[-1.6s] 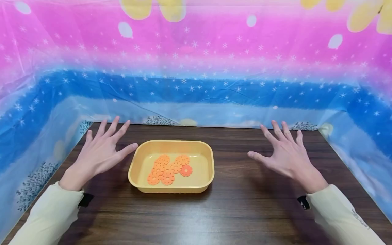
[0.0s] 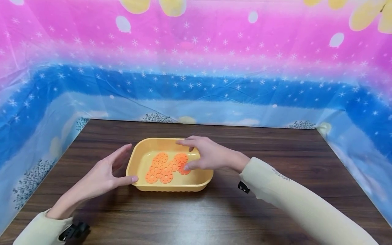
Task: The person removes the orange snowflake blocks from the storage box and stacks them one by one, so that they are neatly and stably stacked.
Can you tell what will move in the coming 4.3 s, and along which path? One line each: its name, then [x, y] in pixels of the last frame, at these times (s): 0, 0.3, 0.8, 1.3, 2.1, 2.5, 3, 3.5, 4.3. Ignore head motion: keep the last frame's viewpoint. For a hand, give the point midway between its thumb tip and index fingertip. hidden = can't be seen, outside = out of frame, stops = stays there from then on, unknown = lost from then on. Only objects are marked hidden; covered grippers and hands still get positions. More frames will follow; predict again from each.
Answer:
orange snowflake block: [167, 177] [167, 177] [167, 177] [167, 177] [168, 176] [169, 175] [169, 170] [170, 167] [192, 151]
right hand: [177, 154] [172, 162] [168, 167] [167, 173] [168, 173] [169, 172] [169, 168] [170, 164] [189, 149]

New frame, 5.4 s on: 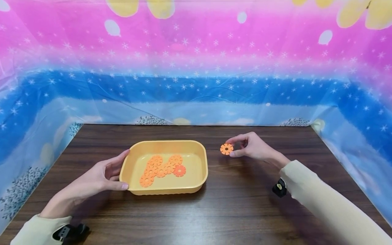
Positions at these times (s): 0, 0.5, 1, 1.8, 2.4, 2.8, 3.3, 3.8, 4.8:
orange snowflake block: [227, 149] [231, 154] [233, 157] stops
right hand: [223, 148] [228, 152] [229, 155] [229, 156] [230, 156] [229, 156] [229, 157] [229, 152] [205, 148]

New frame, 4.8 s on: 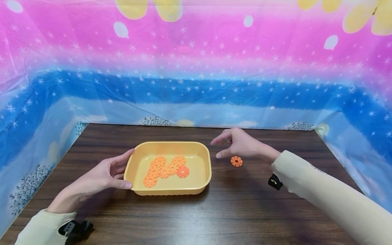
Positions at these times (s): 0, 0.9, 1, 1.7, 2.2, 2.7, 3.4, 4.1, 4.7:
right hand: [209, 150] [178, 160] [175, 161] [169, 166] [166, 169] [164, 170] [165, 171] [165, 170] [166, 167]

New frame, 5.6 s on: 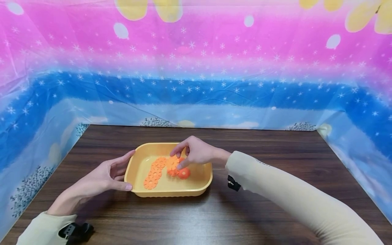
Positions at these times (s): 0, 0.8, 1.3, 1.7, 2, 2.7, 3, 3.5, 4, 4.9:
orange snowflake block: [174, 163] [191, 154] [206, 152] [219, 153] [227, 157] [238, 161] stops
right hand: [172, 161] [188, 152] [204, 151] [216, 152] [224, 156] [235, 158] stops

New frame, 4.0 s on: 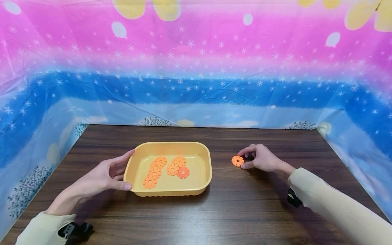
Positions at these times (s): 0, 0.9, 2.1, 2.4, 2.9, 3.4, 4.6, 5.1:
right hand: [234, 159] [234, 159] [231, 156] [223, 155] [206, 156] [193, 159] [174, 164] [171, 167]

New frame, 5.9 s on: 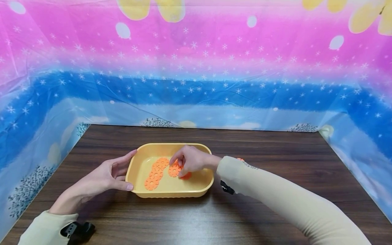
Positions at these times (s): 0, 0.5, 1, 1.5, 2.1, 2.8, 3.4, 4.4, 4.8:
orange snowflake block: [175, 171] [175, 172] [174, 173] [174, 173] [173, 172] [172, 168] [175, 166] [194, 157] [207, 155]
right hand: [172, 169] [173, 169] [173, 171] [172, 171] [172, 170] [171, 166] [174, 164] [191, 156] [203, 153]

